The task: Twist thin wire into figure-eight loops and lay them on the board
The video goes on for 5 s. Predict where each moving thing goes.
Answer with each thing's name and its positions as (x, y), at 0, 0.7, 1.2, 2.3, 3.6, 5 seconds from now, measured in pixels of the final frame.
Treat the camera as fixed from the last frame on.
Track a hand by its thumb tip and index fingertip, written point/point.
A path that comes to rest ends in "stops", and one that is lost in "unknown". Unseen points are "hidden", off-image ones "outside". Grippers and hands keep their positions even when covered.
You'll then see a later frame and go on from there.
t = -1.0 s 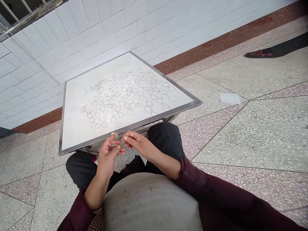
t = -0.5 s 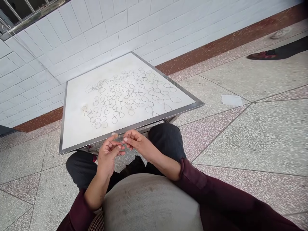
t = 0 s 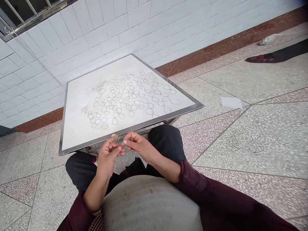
thin wire piece: (120, 142) (120, 145) (119, 145) (118, 146) (118, 144) (113, 142)
left hand: (122, 145)/(117, 136) (121, 147)/(117, 135) (121, 146)/(116, 135) (122, 153)/(113, 133) (118, 145)/(110, 133) (112, 141)/(105, 133)
right hand: (123, 140)/(126, 142) (121, 140)/(121, 141) (121, 141)/(122, 142) (118, 143)/(117, 143) (124, 135)/(119, 138) (120, 139)/(116, 144)

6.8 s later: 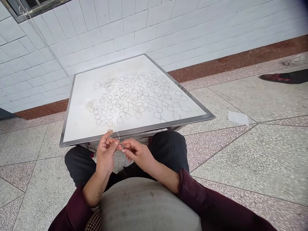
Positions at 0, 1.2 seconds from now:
left hand: (118, 140)/(113, 132) (122, 144)/(118, 136)

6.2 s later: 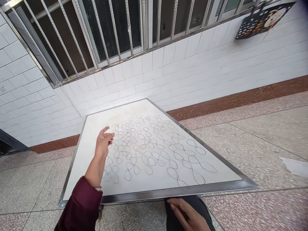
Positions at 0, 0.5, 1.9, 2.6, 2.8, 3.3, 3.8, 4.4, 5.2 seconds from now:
thin wire piece: (114, 133) (129, 184) (132, 212) (122, 215) (123, 218) (130, 228) outside (122, 228) (127, 230)
left hand: (113, 133)/(108, 127) (125, 185)/(119, 165) (115, 206)/(119, 191) (116, 207)/(120, 190) (117, 208)/(121, 190) outside/(116, 188) outside/(100, 190) (124, 229)/(105, 200) outside/(128, 230)
right hand: (174, 202)/(169, 202) (131, 180)/(132, 187) (128, 211)/(126, 220) (127, 218)/(125, 211) (124, 225)/(124, 222) (128, 217)/(128, 218) (122, 221)/(122, 222) outside (123, 230)/(124, 226)

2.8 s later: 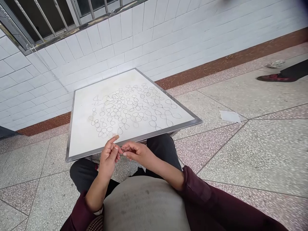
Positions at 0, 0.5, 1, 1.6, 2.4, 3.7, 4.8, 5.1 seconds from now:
left hand: (117, 145)/(118, 136) (123, 155)/(115, 134) (124, 153)/(103, 136) (123, 153)/(109, 137) (120, 158)/(128, 145) (125, 153)/(126, 137) (123, 152)/(129, 138) (124, 152)/(124, 136)
right hand: (122, 154)/(122, 153) (125, 147)/(125, 149) (122, 147)/(121, 151) (120, 155)/(121, 158) (123, 153)/(123, 153) (125, 149)/(127, 153) (125, 148)/(127, 151) (126, 151)/(128, 153)

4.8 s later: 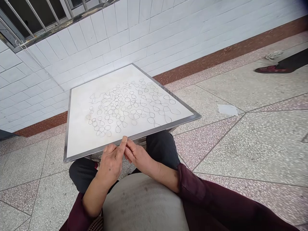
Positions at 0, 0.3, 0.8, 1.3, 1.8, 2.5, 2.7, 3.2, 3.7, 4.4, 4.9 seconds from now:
left hand: (121, 152)/(126, 138) (122, 151)/(120, 135) (121, 153)/(125, 140) (119, 152)/(122, 138) (117, 150)/(114, 135) (115, 151)/(115, 139) (114, 151)/(114, 138) (113, 149)/(110, 137) (111, 147)/(101, 136) (110, 146)/(102, 136) (114, 147)/(106, 135)
right hand: (122, 147)/(124, 151) (124, 150)/(126, 152) (123, 151)/(126, 153) (122, 147)/(126, 151) (124, 143)/(122, 147) (123, 148)/(123, 155) (124, 146)/(127, 154) (122, 154)/(124, 159) (124, 152)/(121, 153) (123, 146)/(122, 146) (124, 146)/(119, 141)

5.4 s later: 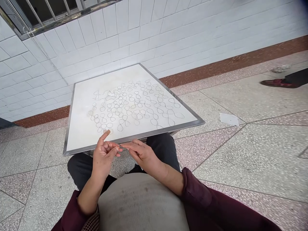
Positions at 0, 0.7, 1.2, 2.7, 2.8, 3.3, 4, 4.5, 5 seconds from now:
left hand: (120, 146)/(110, 131) (121, 148)/(116, 136) (122, 148)/(116, 136) (117, 146)/(114, 137) (117, 146)/(115, 137) (119, 148)/(117, 138) (125, 151)/(119, 133) (126, 147)/(117, 132) (125, 147)/(118, 134)
right hand: (130, 148)/(120, 145) (129, 149)/(120, 148) (131, 148)/(125, 149) (124, 151)/(122, 148) (124, 152)/(122, 148) (126, 151)/(124, 149) (125, 151)/(122, 149) (130, 145)/(129, 145) (128, 147)/(127, 147)

